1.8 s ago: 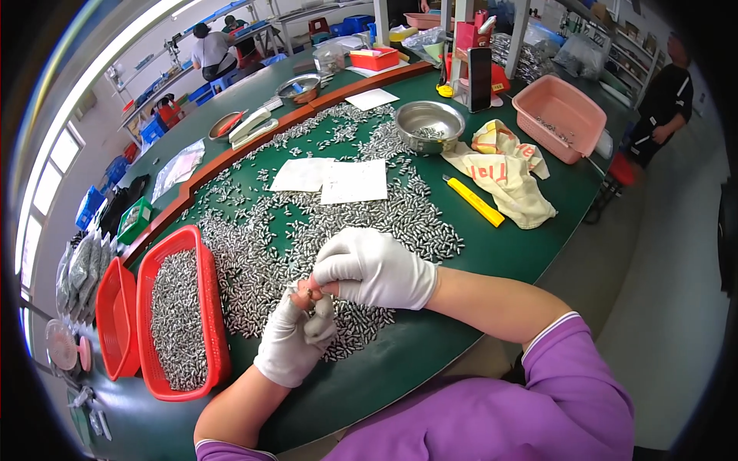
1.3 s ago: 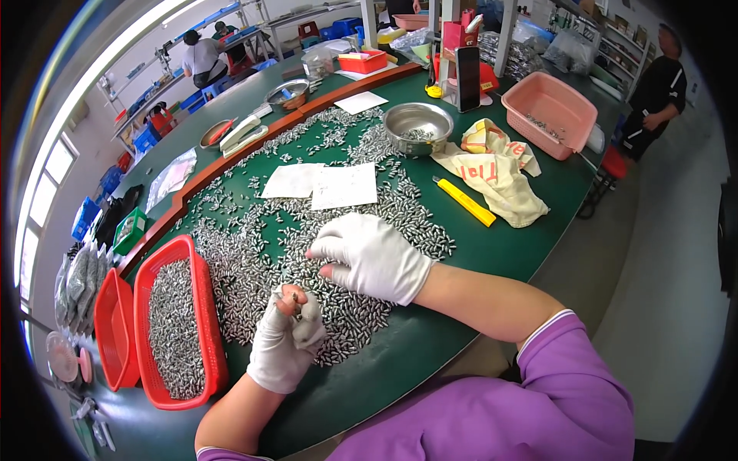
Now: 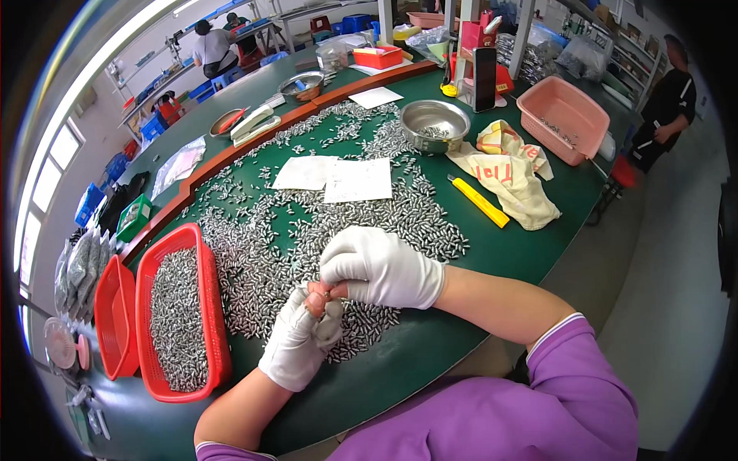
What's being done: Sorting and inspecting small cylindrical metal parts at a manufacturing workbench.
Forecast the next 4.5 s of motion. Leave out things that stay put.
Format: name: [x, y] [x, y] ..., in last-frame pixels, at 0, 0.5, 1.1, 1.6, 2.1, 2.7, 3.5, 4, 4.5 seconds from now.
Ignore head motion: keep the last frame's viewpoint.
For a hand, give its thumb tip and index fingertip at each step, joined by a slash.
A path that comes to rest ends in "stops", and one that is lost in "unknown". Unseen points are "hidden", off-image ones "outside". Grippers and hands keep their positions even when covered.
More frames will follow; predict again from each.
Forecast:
left hand: [319, 293]/[326, 294] [311, 289]/[328, 293] [312, 285]/[330, 291] [315, 287]/[327, 290] [316, 286]/[330, 291] [307, 284]/[321, 288] [323, 291]/[334, 290] [325, 290]/[331, 291] [287, 278]/[337, 271]
right hand: [335, 299]/[330, 284] [334, 298]/[328, 282] [336, 293]/[332, 279] [339, 284]/[333, 268] [342, 287]/[332, 277] [368, 250]/[366, 243] [337, 288]/[332, 279] [340, 286]/[331, 274] [344, 269]/[342, 259]

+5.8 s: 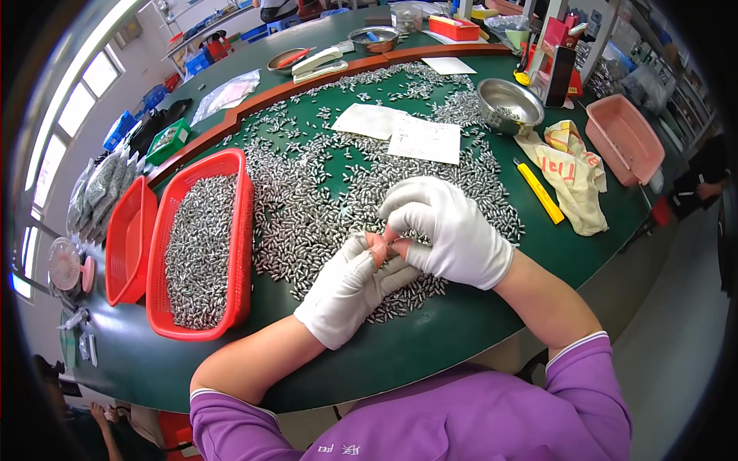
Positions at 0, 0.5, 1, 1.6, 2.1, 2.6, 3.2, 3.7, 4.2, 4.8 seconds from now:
left hand: [382, 240]/[388, 242] [385, 248]/[397, 230] [376, 239]/[383, 237] [368, 242]/[385, 225] [364, 246]/[385, 218] [377, 243]/[398, 236] [373, 235]/[396, 242] [373, 236]/[395, 241] [360, 239]/[384, 226] [378, 242]/[385, 240]
right hand: [401, 243]/[399, 233] [397, 252]/[384, 238] [399, 242]/[390, 227] [401, 239]/[400, 227] [397, 250]/[398, 237] [399, 247]/[404, 227] [397, 247]/[395, 231] [396, 250]/[394, 231] [396, 257]/[391, 242] [396, 239]/[396, 228]

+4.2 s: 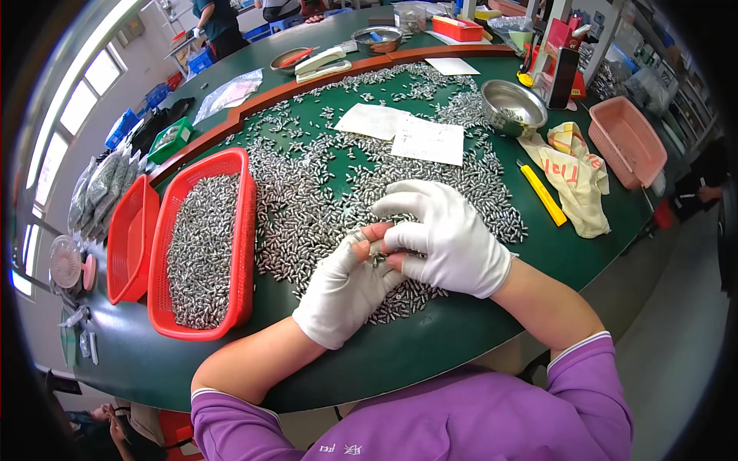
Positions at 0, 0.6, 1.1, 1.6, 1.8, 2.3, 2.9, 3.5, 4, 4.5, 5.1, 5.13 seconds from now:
handful of small metal cylinders: [377, 258] [385, 262] hidden hidden hidden [375, 258] [386, 264] [380, 263] [376, 263] [371, 265] [364, 273] [366, 271]
left hand: [363, 240]/[388, 227] [382, 244]/[388, 241] [384, 245]/[400, 237] [380, 241]/[387, 240] [378, 242]/[385, 240] [364, 242]/[384, 225] [380, 246]/[384, 240] [379, 247]/[384, 246] [368, 242]/[375, 246] [366, 245]/[372, 238] [363, 251]/[371, 252] [362, 251]/[370, 252]
right hand: [399, 259]/[394, 244] [399, 240]/[399, 229] [398, 243]/[393, 230] [399, 245]/[395, 230] [399, 246]/[396, 231] [396, 259]/[396, 246] [395, 242]/[399, 229] [392, 248]/[390, 232] [388, 251]/[388, 233] [437, 191]/[434, 180] [403, 232]/[406, 228] [402, 231]/[406, 227]

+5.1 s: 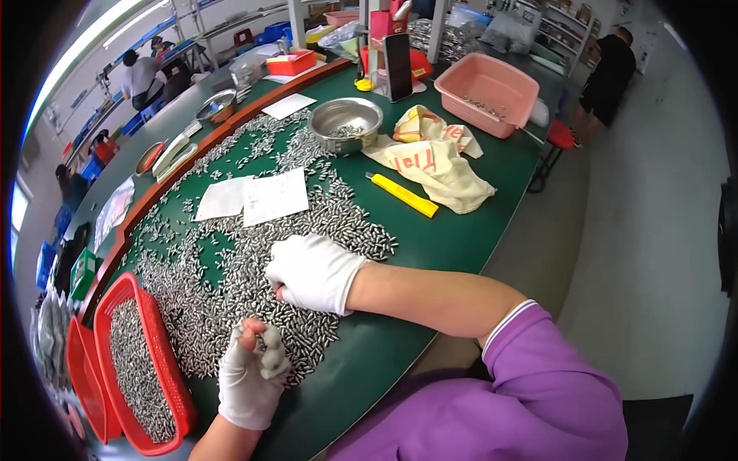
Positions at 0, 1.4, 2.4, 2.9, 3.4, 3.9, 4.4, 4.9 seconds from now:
left hand: [246, 329]/[256, 326] [255, 327]/[261, 323] [258, 321]/[268, 320] [256, 318]/[269, 315] [252, 317]/[263, 313] [248, 320]/[253, 308] [261, 317]/[267, 315] [264, 322]/[265, 321]
right hand: [284, 291]/[288, 284] [268, 328]/[255, 322] [273, 313]/[258, 303] [276, 316]/[262, 307] [275, 269]/[269, 263] [295, 294]/[292, 285] [278, 314]/[266, 300] [277, 324]/[267, 311]

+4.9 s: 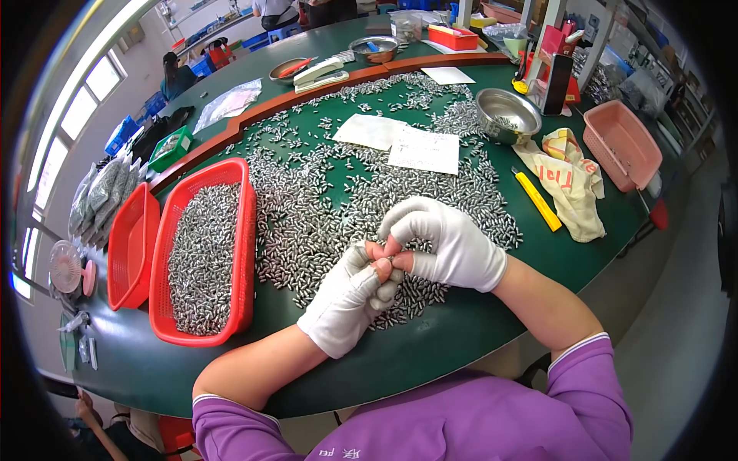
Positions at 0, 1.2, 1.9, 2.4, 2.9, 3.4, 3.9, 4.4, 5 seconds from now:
left hand: [385, 259]/[382, 258] [376, 250]/[384, 257] [368, 252]/[375, 249] [370, 252]/[380, 252] [380, 256]/[382, 260] [378, 249]/[385, 254] [376, 250]/[381, 254] [376, 252]/[384, 256] [367, 246]/[378, 257]
right hand: [395, 265]/[395, 249] [399, 250]/[395, 239] [426, 237]/[425, 227] [416, 242]/[415, 234] [399, 254]/[397, 244] [395, 253]/[393, 241] [398, 250]/[394, 239] [400, 250]/[396, 240] [402, 232]/[397, 221]

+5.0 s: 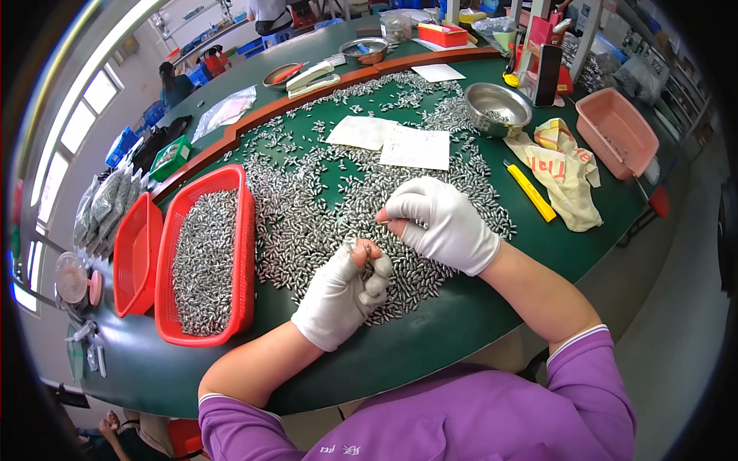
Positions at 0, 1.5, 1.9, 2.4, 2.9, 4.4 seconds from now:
yellow utility knife: [530, 191] [530, 191] [530, 191] [530, 191] [530, 191] [471, 354]
handful of small metal cylinders: [367, 267] hidden [194, 223] hidden hidden hidden
small metal cylinder: hidden hidden hidden hidden [412, 292] [408, 337]
left hand: [359, 243]/[370, 254] [364, 249]/[375, 258] [207, 217]/[210, 206] [275, 233]/[272, 218] [404, 291]/[404, 286] [397, 342]/[396, 336]
right hand: [393, 228]/[387, 218] [382, 250]/[381, 239] [384, 221]/[384, 212] [387, 226]/[386, 215] [425, 295]/[432, 289] [491, 371]/[477, 336]

